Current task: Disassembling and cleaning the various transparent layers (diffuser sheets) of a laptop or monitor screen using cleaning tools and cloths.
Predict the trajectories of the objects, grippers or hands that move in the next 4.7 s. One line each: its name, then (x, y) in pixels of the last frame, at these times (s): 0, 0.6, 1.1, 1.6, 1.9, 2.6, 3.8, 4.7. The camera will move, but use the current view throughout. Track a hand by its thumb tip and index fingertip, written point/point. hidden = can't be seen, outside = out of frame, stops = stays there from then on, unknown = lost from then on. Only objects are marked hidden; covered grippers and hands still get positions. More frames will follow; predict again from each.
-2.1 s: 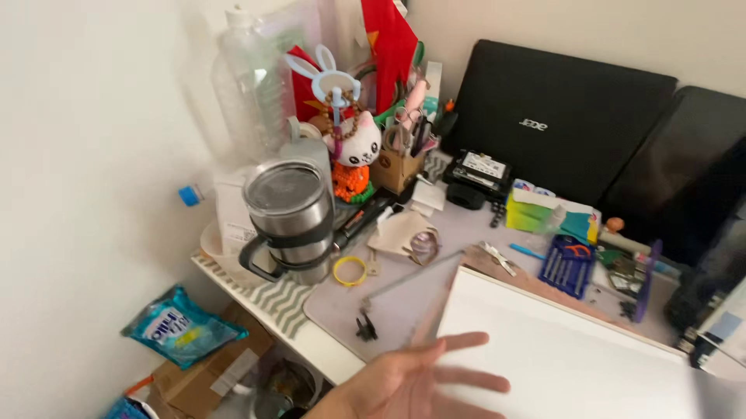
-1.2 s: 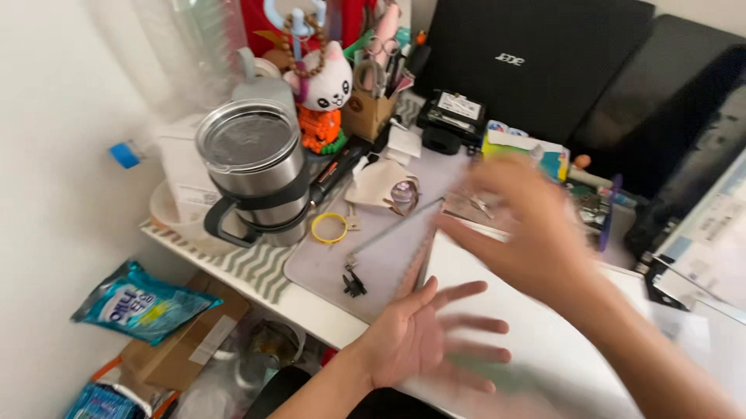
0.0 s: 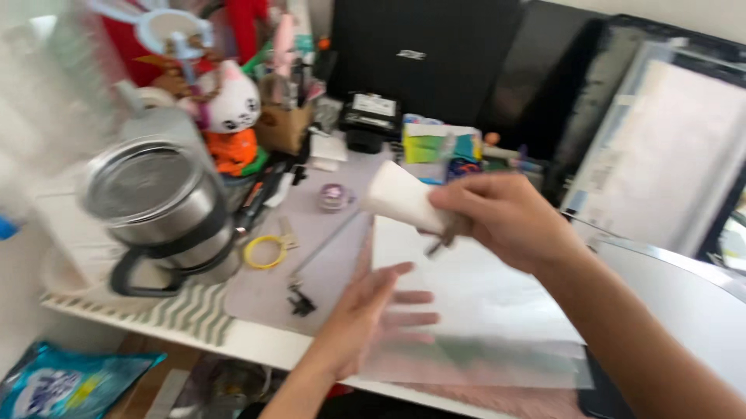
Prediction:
cream face mask with brown ear loops: (408, 200) (515, 325) (521, 335) (529, 364) (517, 356) (512, 344) (524, 350) (546, 326)
translucent diffuser sheet: (472, 312) (533, 310) stops
left hand: (396, 273)/(417, 270) (493, 361)/(457, 283) (499, 318)/(492, 302) (508, 338)/(504, 328) (504, 353)/(481, 301) (501, 358)/(496, 338) (509, 367)/(507, 350) (505, 350)/(502, 302)
right hand: (432, 201)/(424, 207) (536, 335)/(529, 330) (530, 362)/(534, 368) (520, 346)/(525, 344) (515, 341)/(525, 346) (509, 354)/(518, 340) (521, 353)/(508, 344) (548, 364)/(524, 348)

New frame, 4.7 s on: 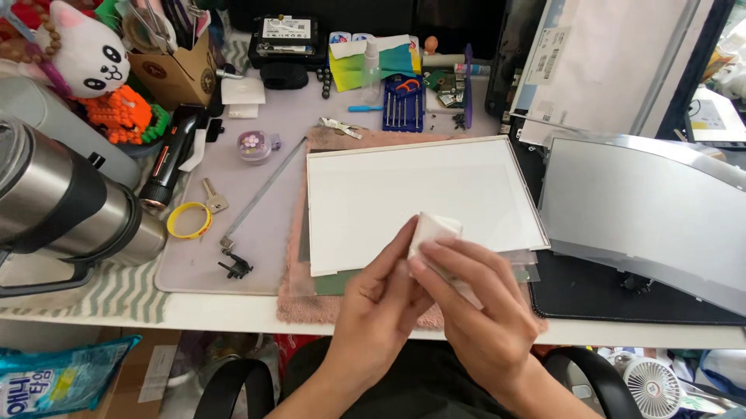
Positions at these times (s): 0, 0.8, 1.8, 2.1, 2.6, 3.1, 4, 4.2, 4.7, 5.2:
cream face mask with brown ear loops: (436, 236) (420, 255) (403, 272) (404, 269) (412, 282) (414, 259) (385, 234) (386, 235) (387, 235) (376, 231)
left hand: (416, 269)/(417, 220) (414, 259)/(417, 246) (405, 272)/(401, 265) (403, 267)/(401, 266) (411, 279)/(415, 277) (402, 261)/(423, 251) (384, 232)/(389, 219) (383, 230)/(388, 221) (381, 231)/(386, 229) (373, 225)/(377, 226)
right hand: (447, 275)/(424, 264) (430, 270)/(426, 250) (463, 259)/(473, 243) (474, 247)/(481, 227) (411, 334)/(413, 257) (426, 273)/(429, 257) (441, 256)/(432, 278) (442, 257)/(433, 258) (448, 256)/(431, 246) (447, 267)/(444, 256)

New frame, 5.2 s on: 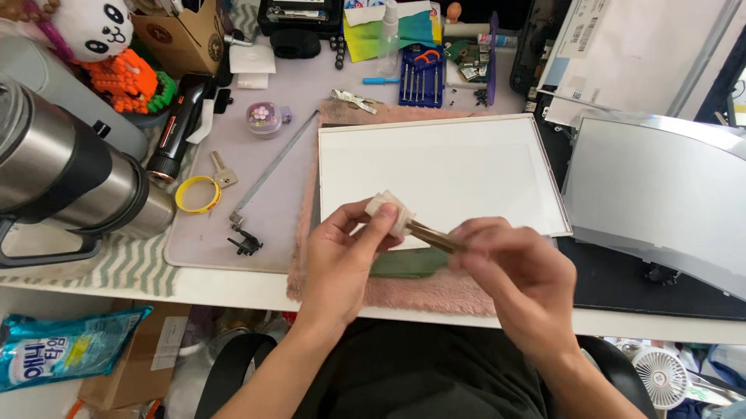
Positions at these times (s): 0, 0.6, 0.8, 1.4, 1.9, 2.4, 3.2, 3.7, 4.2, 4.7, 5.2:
cream face mask with brown ear loops: (392, 215) (434, 252) (444, 274) (457, 318) (422, 246) (433, 261) (415, 261) (419, 242) (440, 253) (432, 265) (430, 234)
left hand: (388, 209)/(391, 210) (422, 247)/(432, 235) (442, 276)/(451, 253) (457, 330)/(463, 292) (419, 251)/(421, 234) (430, 260)/(430, 240) (403, 267)/(416, 262) (410, 239)/(427, 230) (432, 251)/(448, 238) (441, 287)/(443, 262) (429, 239)/(444, 204)
right hand: (467, 257)/(464, 245) (485, 308)/(447, 289) (502, 283)/(481, 271) (483, 237)/(475, 225) (469, 258)/(485, 299) (421, 363)/(428, 319) (427, 299)/(462, 313) (439, 279)/(428, 280) (498, 240)/(460, 261) (486, 251)/(448, 279) (460, 237)/(455, 230)

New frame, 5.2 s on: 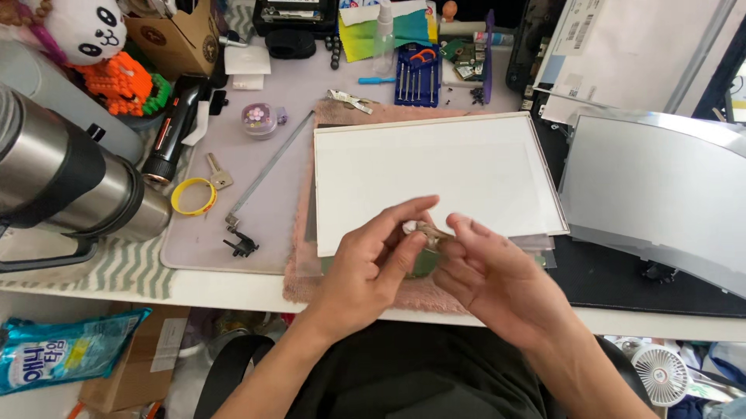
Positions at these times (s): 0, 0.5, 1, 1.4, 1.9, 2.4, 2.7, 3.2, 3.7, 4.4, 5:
cream face mask with brown ear loops: (423, 234) (425, 239) (427, 240) (432, 239) (435, 192) (377, 153) (353, 135) (373, 132) (359, 130) (332, 127) hidden
translucent diffuser sheet: (430, 204) (430, 204) (430, 204) (430, 204) (430, 204) (430, 204) (430, 204) (430, 204) (425, 232) (432, 220) (426, 222)
left hand: (422, 238)/(437, 203) (426, 252)/(425, 219) (413, 235)/(424, 203) (423, 239)/(440, 221) (346, 196)/(354, 189) (310, 194)/(291, 153) (309, 191)/(298, 160) (322, 198)/(299, 176) (351, 298)/(300, 242) (290, 146)/(322, 116) (264, 152)/(318, 117)
right hand: (454, 236)/(449, 229) (453, 246)/(464, 228) (446, 246)/(464, 233) (451, 253)/(453, 238) (433, 208)/(429, 176) (374, 166)/(372, 143) (350, 146)/(348, 124) (384, 129)/(373, 116) (377, 131)/(360, 118) (326, 134)/(327, 117) (303, 148)/(286, 134)

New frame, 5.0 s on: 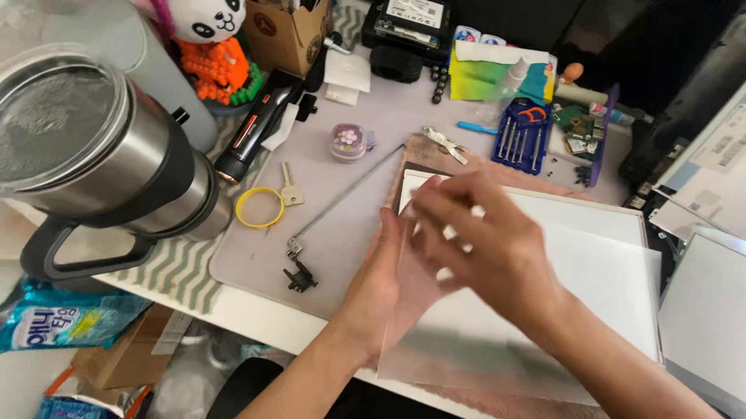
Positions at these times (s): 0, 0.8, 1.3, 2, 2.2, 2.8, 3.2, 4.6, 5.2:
cream face mask with brown ear loops: hidden hidden hidden hidden hidden outside (666, 279) (717, 260) (717, 204)
translucent diffuser sheet: (519, 317) (525, 300) (522, 300) (520, 286) (521, 286) (462, 310) (474, 360) (445, 340) (465, 274)
white screen backlight panel: (525, 265) (525, 265) (525, 265) (525, 265) (525, 265) (525, 265) (524, 267) (539, 274) (548, 208)
left hand: (385, 209)/(445, 178) (374, 201)/(431, 175) (379, 205)/(429, 178) (410, 210)/(434, 181) (409, 205)/(431, 176) (353, 198)/(393, 203) (368, 270)/(399, 291) (323, 222)/(358, 237) (359, 158)/(391, 174)
right hand: (428, 215)/(416, 196) (413, 273)/(402, 250) (410, 262)/(409, 247) (403, 335)/(384, 306) (409, 357)/(387, 328) (740, 273)/outside (676, 285)/(661, 273) (733, 267)/(707, 258) (725, 206)/(708, 197)

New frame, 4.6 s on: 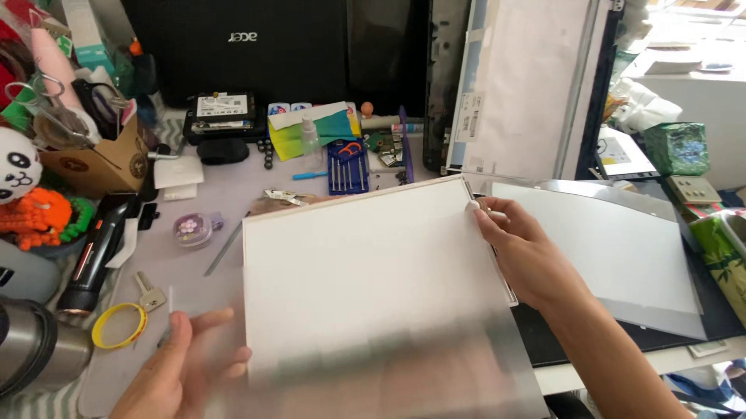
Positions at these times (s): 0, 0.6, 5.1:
cream face mask with brown ear loops: (474, 208) (456, 172) (273, 310)
translucent diffuser sheet: (344, 367) (330, 300) (358, 361)
white screen backlight panel: (371, 274) (355, 221) (331, 219)
left hand: (174, 315)/(227, 313) (171, 248)/(221, 248) unknown
right hand: (480, 209)/(473, 209) (455, 172)/(453, 169) (273, 328)/(270, 319)

